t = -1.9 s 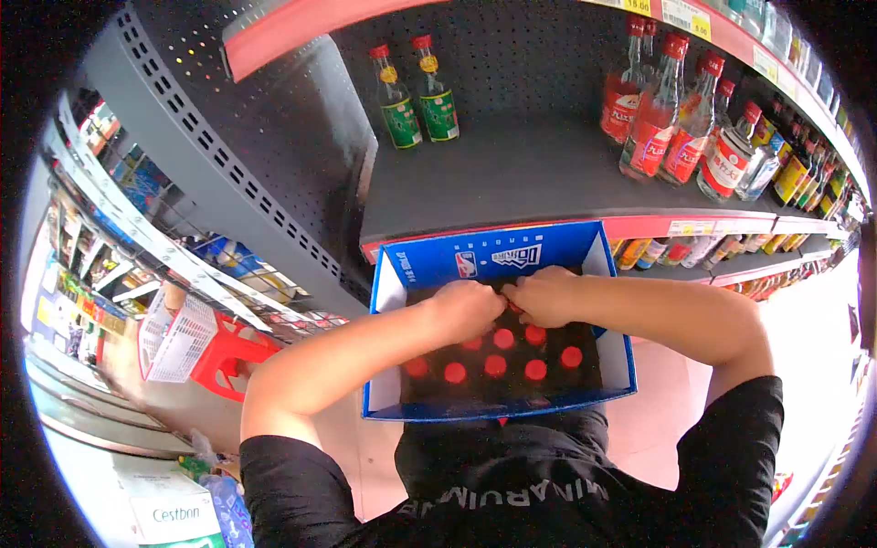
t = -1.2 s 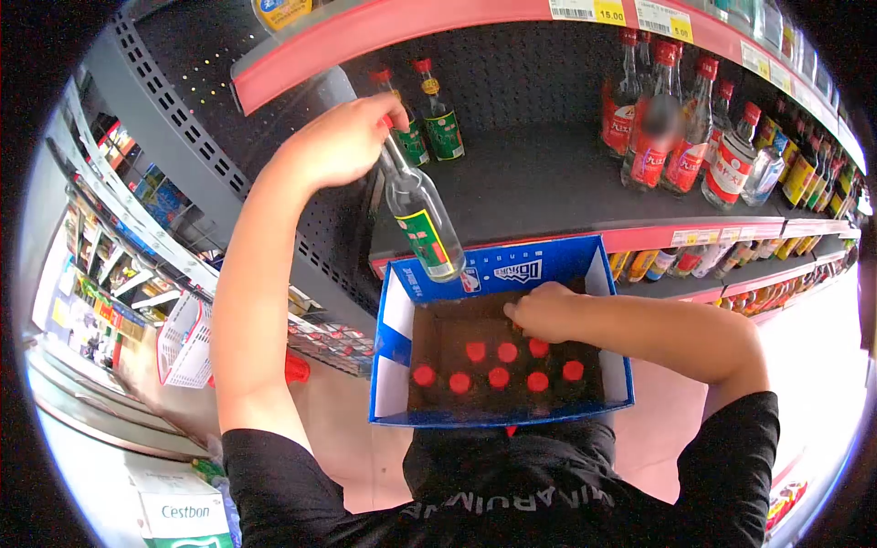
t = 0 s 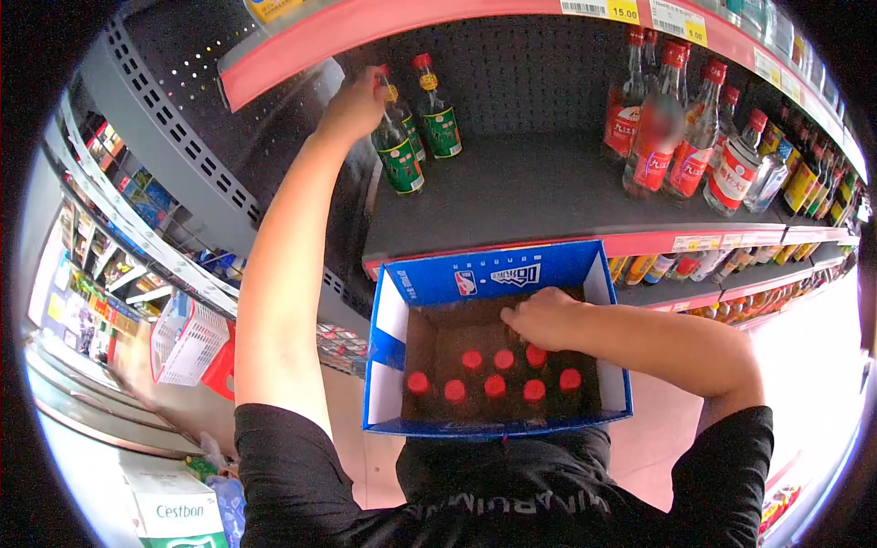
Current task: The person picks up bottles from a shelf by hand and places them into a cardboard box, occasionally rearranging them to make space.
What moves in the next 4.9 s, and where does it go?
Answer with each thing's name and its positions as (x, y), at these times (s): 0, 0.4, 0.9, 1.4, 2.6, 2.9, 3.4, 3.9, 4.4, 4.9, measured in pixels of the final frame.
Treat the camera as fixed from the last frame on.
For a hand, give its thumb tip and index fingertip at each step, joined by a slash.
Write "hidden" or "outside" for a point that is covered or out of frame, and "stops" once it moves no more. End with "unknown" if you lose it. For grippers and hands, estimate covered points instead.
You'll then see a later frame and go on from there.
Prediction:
green-label glass bottle with red cap: hidden hidden (517, 326) (502, 261) (451, 136) (450, 133) (442, 133) stops
green-label glass bottle with red cap: (471, 363) (471, 363) hidden hidden hidden hidden hidden hidden hidden (438, 276)
left hand: (384, 86)/(375, 69) (465, 223)/(464, 215) (467, 368)/(473, 361) (474, 370)/(473, 368) (473, 373)/(475, 368) (474, 372)/(474, 368) (476, 370)/(476, 367) (472, 369)/(470, 368) (470, 368)/(462, 365) (397, 223)/(395, 208)
right hand: (527, 331)/(514, 318) (523, 335)/(519, 318) (523, 340)/(518, 317) (494, 219)/(513, 194) (416, 82)/(415, 84) (429, 83)/(413, 80) (418, 82)/(408, 65) (508, 341)/(500, 323) (512, 368)/(509, 351) (523, 370)/(513, 361)

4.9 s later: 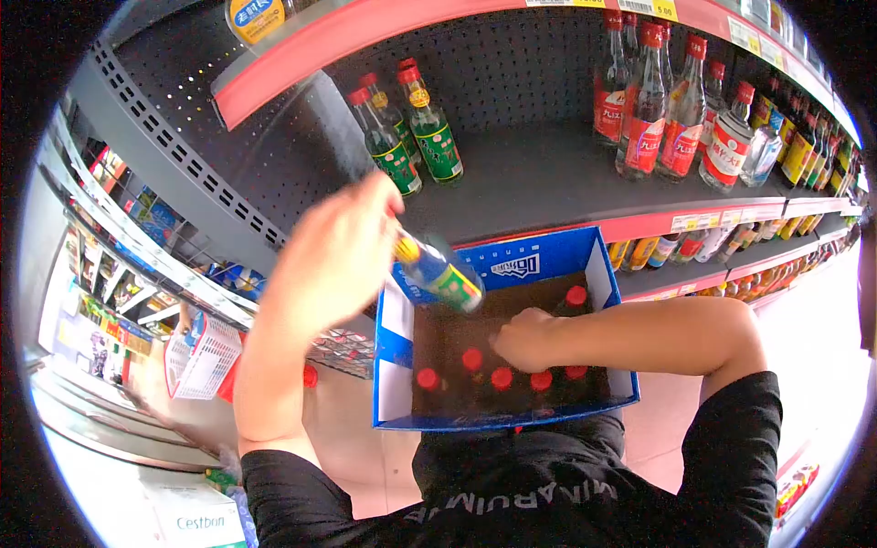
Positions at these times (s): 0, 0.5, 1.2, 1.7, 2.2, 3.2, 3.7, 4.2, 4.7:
green-label glass bottle with red cap: (436, 271) (388, 184) (396, 179) (391, 172) stops
green-label glass bottle with red cap: hidden hidden hidden hidden (511, 334) (442, 161) stops
green-label glass bottle with red cap: (496, 347) (496, 347) (496, 347) (496, 347) (496, 347) (496, 347) (496, 347) (496, 347) (443, 312)
left hand: (390, 221)/(387, 208) (350, 123)/(348, 115) (378, 120)/(367, 93) (475, 358)/(470, 346) (470, 359)/(467, 357) (472, 364)/(470, 363) (475, 362)/(471, 363) (473, 372)/(472, 371) (467, 373)/(472, 372)
right hand: (530, 360)/(520, 352) (527, 358)/(518, 351) (521, 355)/(506, 344) (527, 355)/(519, 350) (518, 345)/(516, 329) (399, 114)/(416, 84) (398, 120)/(415, 82) (481, 331)/(475, 321) (534, 348)/(527, 335)

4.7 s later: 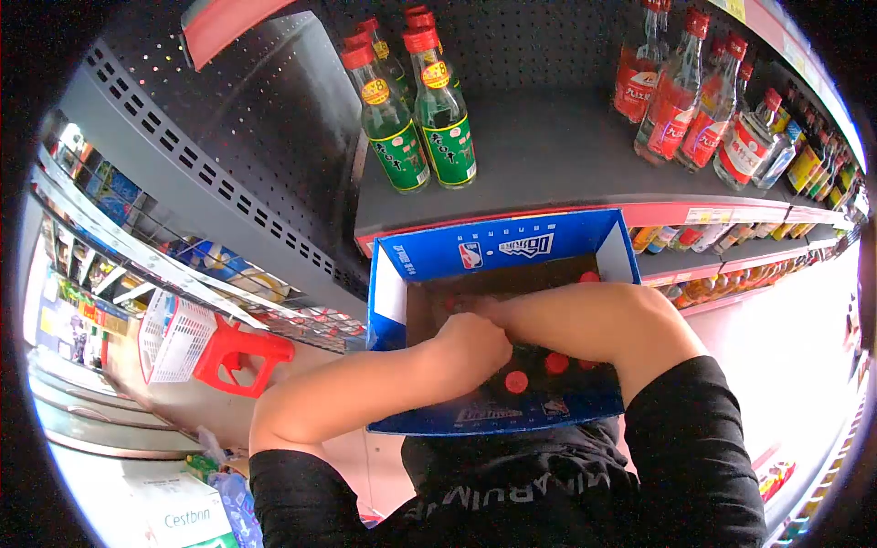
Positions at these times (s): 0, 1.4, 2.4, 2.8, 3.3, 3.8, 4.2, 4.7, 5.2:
green-label glass bottle with red cap: (466, 306) (520, 319) (508, 68) (473, 57) (481, 64) stops
green-label glass bottle with red cap: (586, 279) (586, 279) (586, 279) (586, 279) (586, 279) (586, 279) (569, 300) (568, 240) (518, 88)
right hand: (549, 339)/(540, 323) (544, 336)/(522, 310) outside (448, 5)/outside (460, 20)/(478, 13) (557, 244)/(563, 223) (586, 305)/(573, 285) (573, 173)/(593, 147) (495, 19)/(517, 4)

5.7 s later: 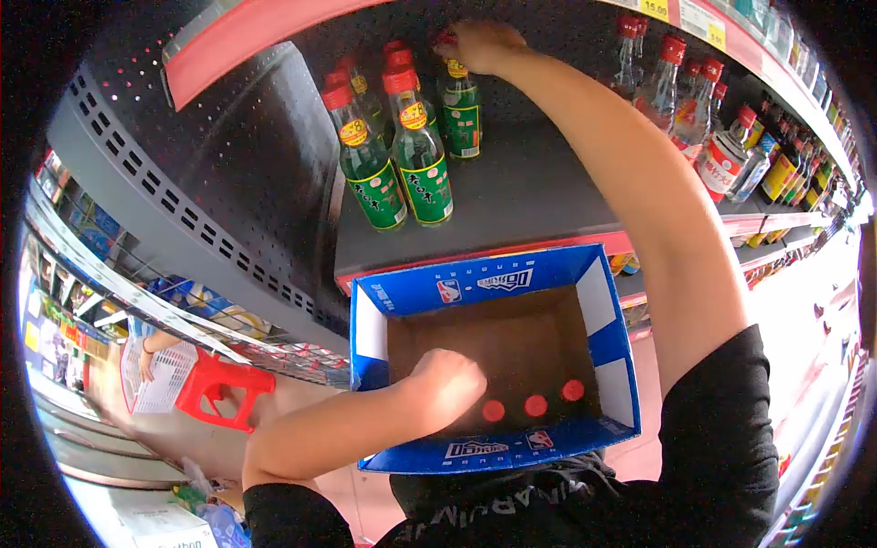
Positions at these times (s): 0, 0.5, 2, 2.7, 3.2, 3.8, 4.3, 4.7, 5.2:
green-label glass bottle with red cap: hidden hidden (528, 173) (470, 136) (477, 146) stops
green-label glass bottle with red cap: (493, 412) (493, 412) hidden hidden hidden hidden (501, 361) (510, 322) (513, 169)
left hand: (457, 393)/(450, 395) (455, 393)/(452, 394) (528, 61)/(528, 43) (463, 61)/(475, 51) (518, 110)/(529, 89) (419, 396)/(410, 382) (422, 410)/(425, 402) (470, 401)/(509, 375) (498, 402)/(526, 381)
right hand: (434, 49)/(456, 32) (452, 78)/(464, 47) (487, 436)/(487, 422) (497, 433)/(490, 424) (500, 431)/(493, 423) (524, 386)/(508, 366) (519, 354)/(510, 334) (556, 285)/(546, 257) (543, 63)/(567, 65)

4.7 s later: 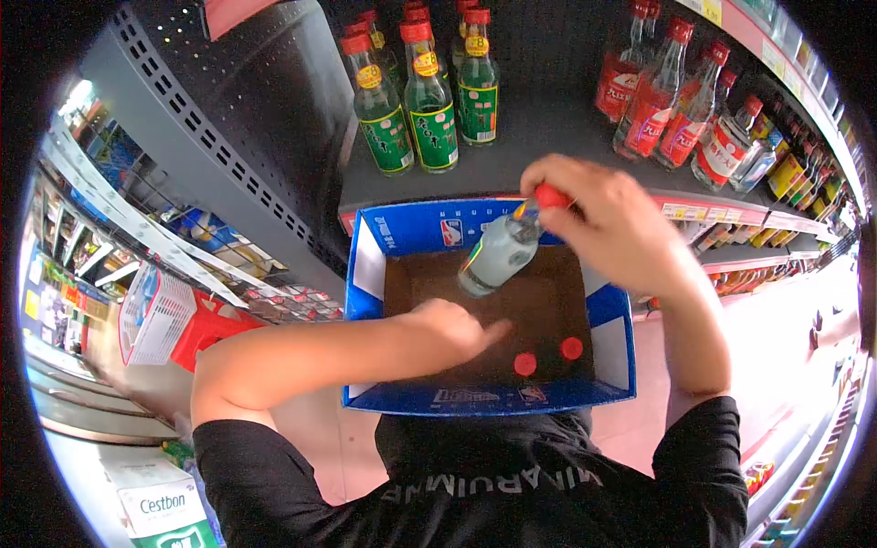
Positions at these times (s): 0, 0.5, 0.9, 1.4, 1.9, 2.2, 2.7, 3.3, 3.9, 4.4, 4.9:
green-label glass bottle with red cap: (503, 249) (513, 104) (487, 117) (494, 118) (487, 107) (486, 110) (486, 103) stops
green-label glass bottle with red cap: hidden hidden hidden hidden hidden hidden hidden (469, 288) (555, 220) (566, 79) (509, 69)
left hand: (460, 343)/(501, 321) (488, 348)/(517, 331) (491, 349)/(507, 334) (489, 350)/(500, 338) (482, 349)/(486, 345) (478, 345)/(483, 338) (471, 332)/(482, 326) (446, 266)/(464, 248) (524, 160)/(545, 125) (523, 375)/(536, 342) (515, 375)/(531, 359)
right hand: (548, 212)/(540, 186) (539, 11)/(564, 19) (484, 46)/(499, 35) (454, 48)/(489, 34) (474, 42)/(490, 34) (469, 44)/(488, 28) (496, 188)/(509, 179) (485, 325)/(463, 262) (543, 215)/(555, 172) (557, 40)/(576, 35) (488, 39)/(514, 33)

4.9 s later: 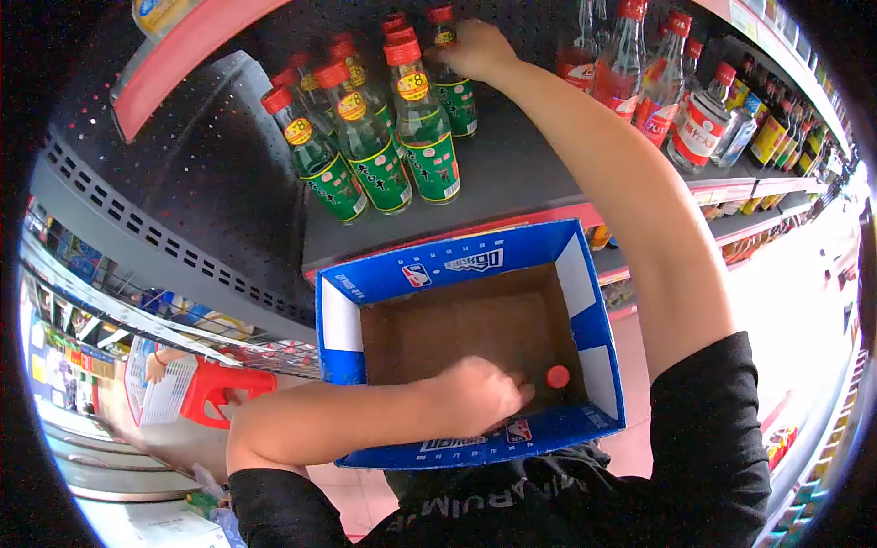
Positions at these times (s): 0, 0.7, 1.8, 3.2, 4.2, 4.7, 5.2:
green-label glass bottle with red cap: (556, 379) (556, 379) (556, 379) (563, 392) (511, 223) (495, 122) (474, 131)
left hand: (501, 413)/(517, 394) (495, 386)/(512, 372) (544, 350)/(559, 315) (559, 415)/(574, 382) (532, 181)/(530, 127) (522, 72)/(499, 27) (475, 72)/(461, 2)
right hand: (424, 57)/(452, 44) (465, 124)/(478, 84) (475, 115)/(478, 76) (540, 268)/(529, 198) (524, 290)/(520, 188) (477, 166)/(517, 111) (474, 173)/(500, 120)

